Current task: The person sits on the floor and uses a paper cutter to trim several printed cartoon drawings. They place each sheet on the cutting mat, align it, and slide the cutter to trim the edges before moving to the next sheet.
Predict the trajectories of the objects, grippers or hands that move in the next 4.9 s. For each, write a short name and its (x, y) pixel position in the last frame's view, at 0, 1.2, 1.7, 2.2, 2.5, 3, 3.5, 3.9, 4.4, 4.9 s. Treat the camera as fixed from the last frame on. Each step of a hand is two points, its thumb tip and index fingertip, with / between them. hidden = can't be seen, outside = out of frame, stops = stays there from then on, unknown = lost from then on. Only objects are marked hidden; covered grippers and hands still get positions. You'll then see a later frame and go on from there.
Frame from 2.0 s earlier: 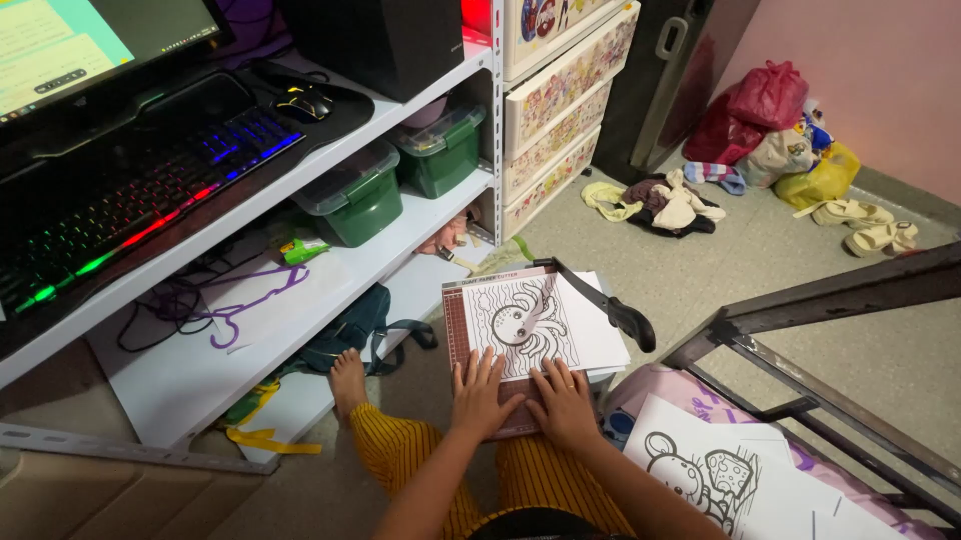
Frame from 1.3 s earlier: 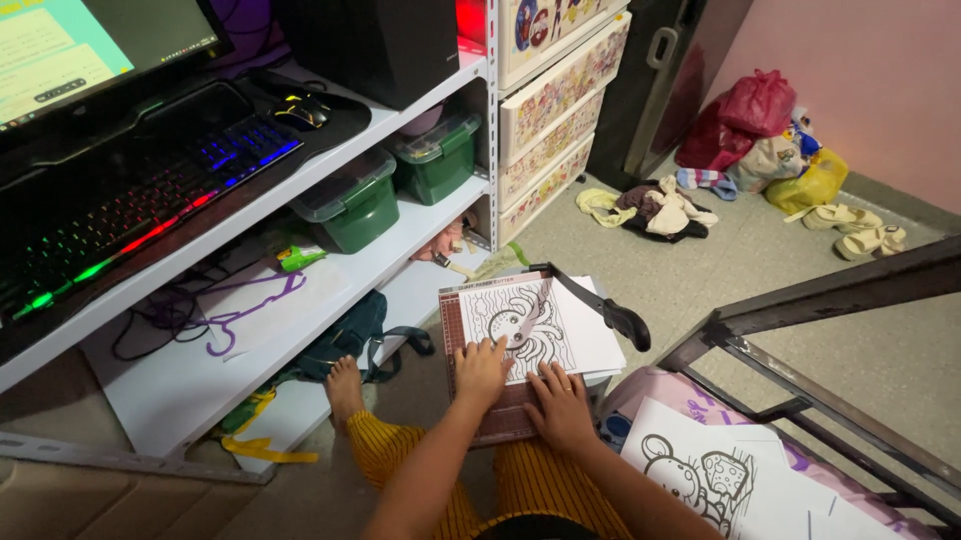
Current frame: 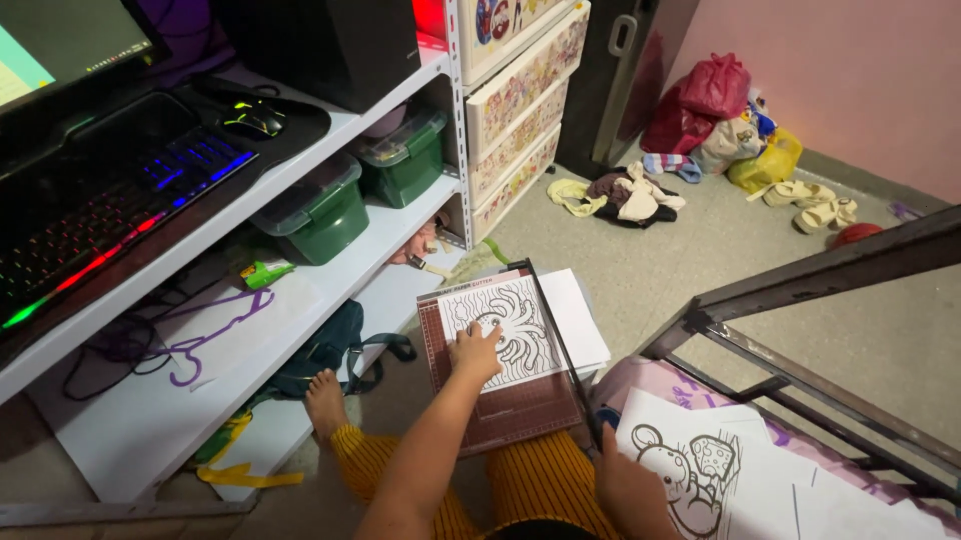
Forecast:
octopus drawing sheet: (502, 330) (487, 383) (837, 528) outside outside hidden hidden hidden hidden hidden
mouse with cheese drawing sheet: (688, 465) (688, 465) (688, 465) (688, 465) (688, 465) (687, 488) (681, 482) (682, 492) (692, 432) (498, 391)
left hand: (500, 369)/(499, 327) (457, 434)/(450, 407) (556, 452)/(560, 420) (535, 444)/(537, 423) (532, 439)/(533, 418) (526, 439)/(529, 418) (527, 440)/(530, 420) (530, 439)/(532, 421) (642, 422)/(631, 367) (426, 380)/(419, 398)
right hand: (596, 451)/(608, 425) (561, 407)/(557, 391) (939, 536)/(933, 518) outside (759, 503)/(775, 480) (627, 432)/(627, 387) (631, 430)/(626, 389) (651, 403)/(647, 404) (680, 371)/(678, 366) (591, 439)/(596, 433)

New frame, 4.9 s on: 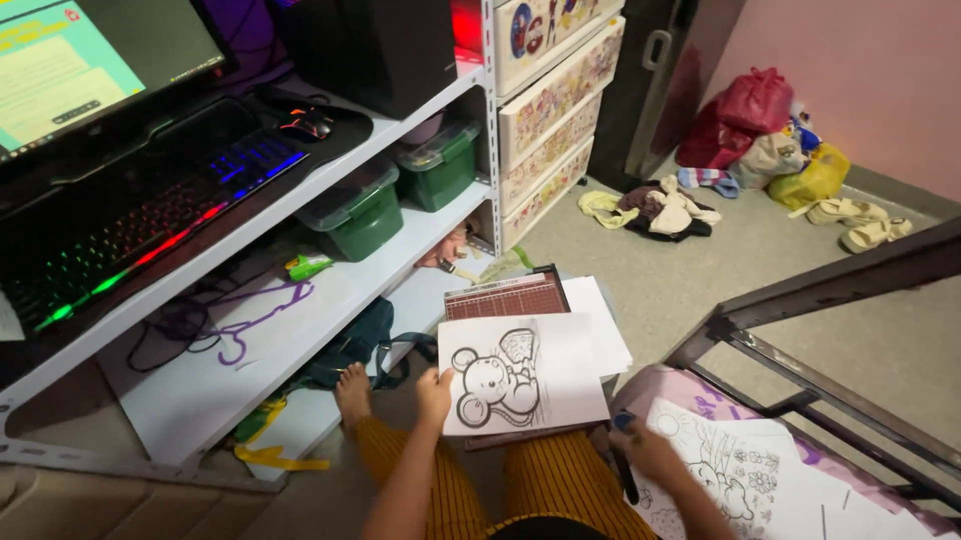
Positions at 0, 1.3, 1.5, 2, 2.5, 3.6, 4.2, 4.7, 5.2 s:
mouse with cheese drawing sheet: (518, 375) (524, 371) (531, 360) (533, 334) (529, 327) stops
left hand: (451, 367)/(444, 383) (489, 405)/(456, 384) (493, 392)/(445, 352) (531, 384)/(508, 349) (529, 373)/(507, 337) (531, 373)/(508, 334) (528, 369)/(508, 333) (525, 361)/(500, 329) (517, 346)/(489, 316)
right hand: (609, 430)/(614, 427) (598, 380)/(621, 358) (610, 377)/(623, 359) (533, 412)/(535, 377) (529, 401)/(533, 364) (528, 392)/(534, 360) stops

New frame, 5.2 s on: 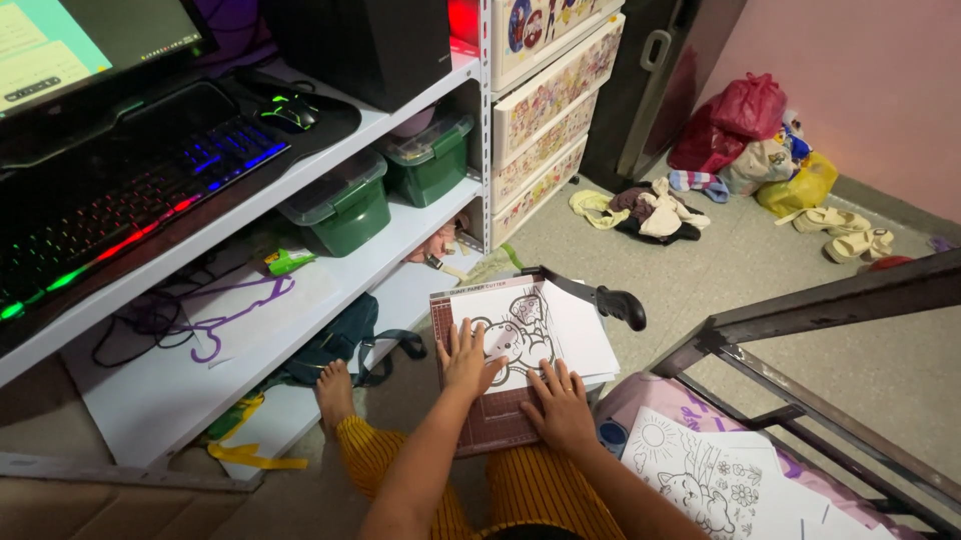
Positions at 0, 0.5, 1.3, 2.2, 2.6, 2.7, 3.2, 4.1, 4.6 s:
brown paper cutter with black blade arm: (499, 361) (499, 361) (503, 358) (513, 359) (508, 359) (508, 341) (510, 362) stops
mouse with cheese drawing sheet: (526, 336) (522, 335) (515, 335) (476, 351) (477, 375) (513, 401) (938, 530) hidden hidden
cat with sun and flowers drawing sheet: (697, 480) (697, 480) (697, 480) (697, 480) (697, 480) (697, 480) (697, 480) (697, 480) (699, 507)
left hand: (509, 355)/(480, 322) (514, 361)/(480, 325) (537, 355)/(510, 313) (489, 371)/(436, 325) (441, 402)/(424, 381) (473, 426)/(464, 397) (540, 436)/(541, 410) (521, 457)/(531, 442) (517, 457)/(525, 440)
right hand: (520, 402)/(527, 367) (592, 352)/(598, 326) (606, 382)/(606, 407) (603, 470)/(611, 435) (574, 432)/(586, 400) (573, 414)/(589, 397) outside (621, 534)/(605, 515) outside/(613, 497)

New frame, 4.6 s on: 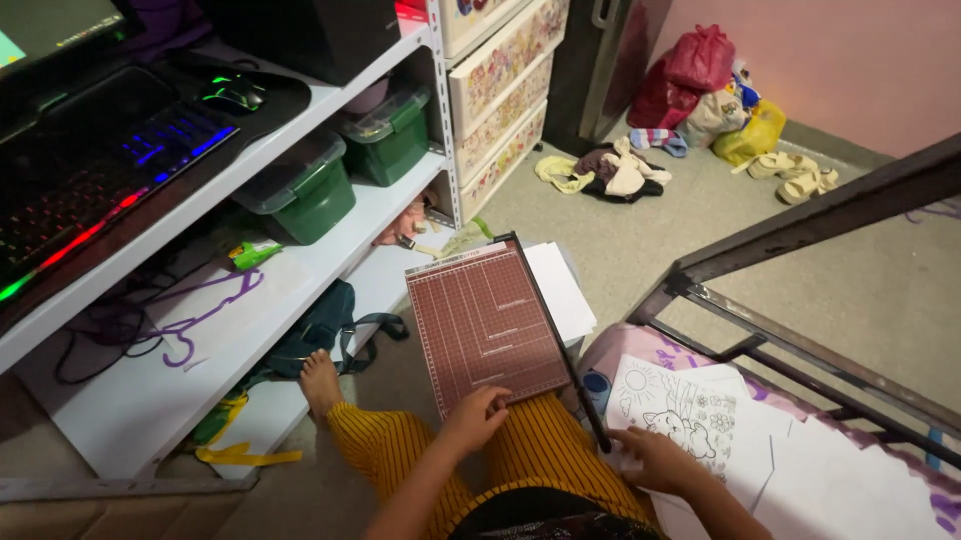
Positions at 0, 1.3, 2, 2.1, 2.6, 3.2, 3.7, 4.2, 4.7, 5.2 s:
cat with sun and flowers drawing sheet: (676, 426) (595, 390) (503, 378) (502, 378) (497, 380) (542, 366) (755, 455) (742, 425) stops
giraffe and trees drawing sheet: hidden hidden hidden hidden hidden (483, 397) (488, 363) (485, 371) (498, 373) (495, 373)
left hand: (506, 410)/(512, 394) (570, 382)/(574, 350) (466, 383)/(436, 365) (467, 384)/(433, 366) (463, 380)/(416, 362) (427, 347)/(416, 339) (398, 342)/(398, 336) (412, 380)/(402, 370) (453, 405)/(446, 396) (452, 401)/(441, 396)
right hand: (622, 472)/(599, 436) (593, 354)/(591, 320) (573, 390)/(580, 358) (574, 391)/(579, 358) (573, 392)/(573, 373) (643, 359)/(643, 356) (871, 481)/(868, 482) (593, 424)/(598, 393) (592, 426)/(593, 396) (614, 283)/(625, 272)

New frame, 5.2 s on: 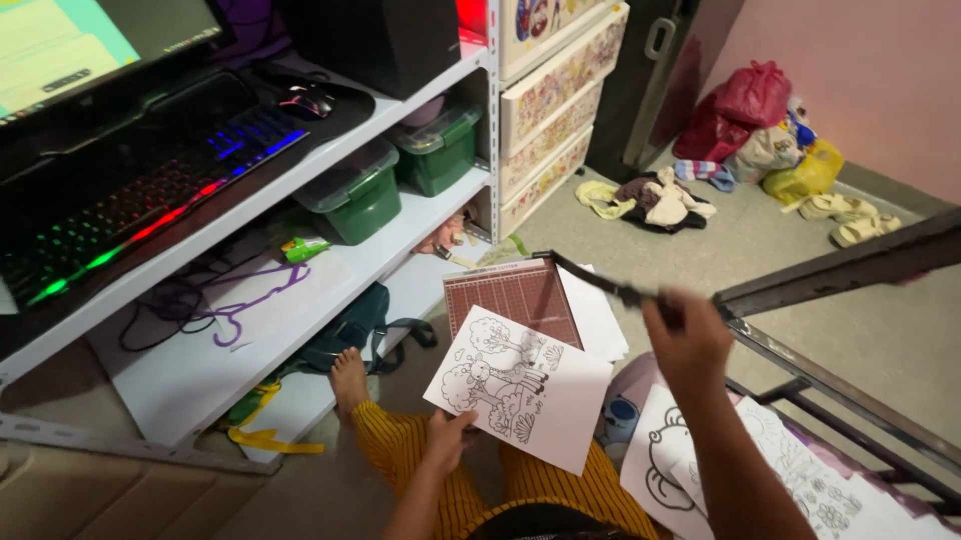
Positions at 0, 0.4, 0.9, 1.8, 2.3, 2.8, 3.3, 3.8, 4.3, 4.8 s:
giraffe and trees drawing sheet: (520, 387) (517, 386) (541, 360) (559, 328) (560, 323) (557, 319) (548, 320) stops
left hand: (475, 411)/(464, 404) (473, 411)/(462, 401) (474, 397)/(456, 376) (520, 376)/(502, 342) (514, 354)/(500, 321) (512, 351)/(494, 319) (499, 353)/(482, 321) (495, 354)/(477, 321) (506, 347)/(483, 315) (506, 348)/(483, 315)
right hand: (648, 307)/(660, 296) (625, 305)/(648, 283) (619, 363)/(644, 344) (629, 335)/(645, 339) (633, 343)/(639, 346) (632, 341)/(634, 343) (616, 346)/(620, 346) stops

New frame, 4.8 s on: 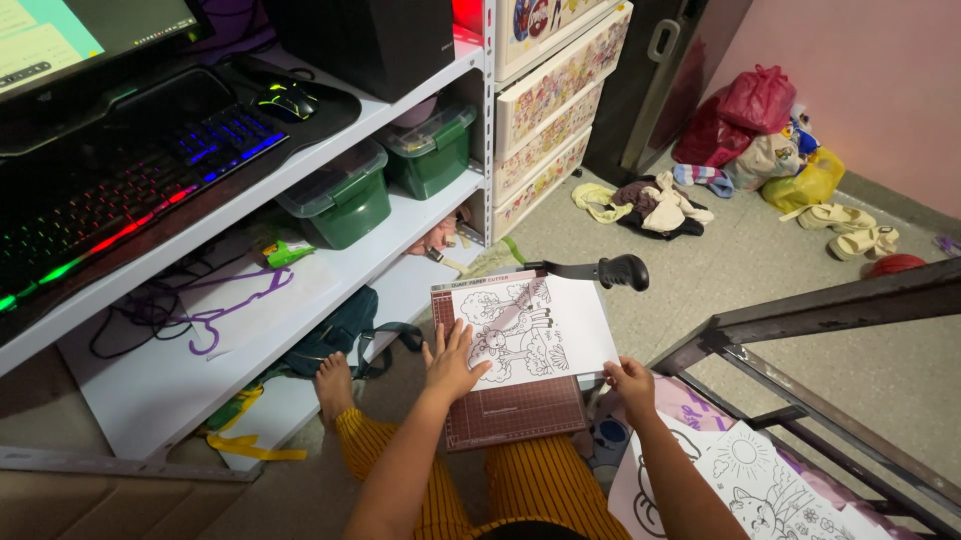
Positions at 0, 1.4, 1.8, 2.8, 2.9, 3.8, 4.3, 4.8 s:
brown paper cutter with black blade arm: (503, 357) (503, 357) (503, 357) (484, 367) (484, 367) (499, 355) (497, 366) (498, 364)
giraffe and trees drawing sheet: (532, 332) (532, 332) (528, 334) (522, 337) (523, 336) (504, 333) (469, 353) (469, 383)
left hand: (492, 363)/(470, 327) (493, 366)/(470, 329) (491, 370)/(466, 332) (497, 353)/(488, 326) (501, 352)/(488, 325) (523, 358)/(504, 318) (441, 392)/(384, 359) (422, 423)/(423, 405)
right hand: (604, 362)/(606, 360) (618, 360)/(624, 354) (641, 279)/(641, 264) (604, 277)/(606, 268) (602, 280)/(604, 272) (591, 491)/(602, 445) (577, 485)/(597, 439) (538, 426)/(565, 381)

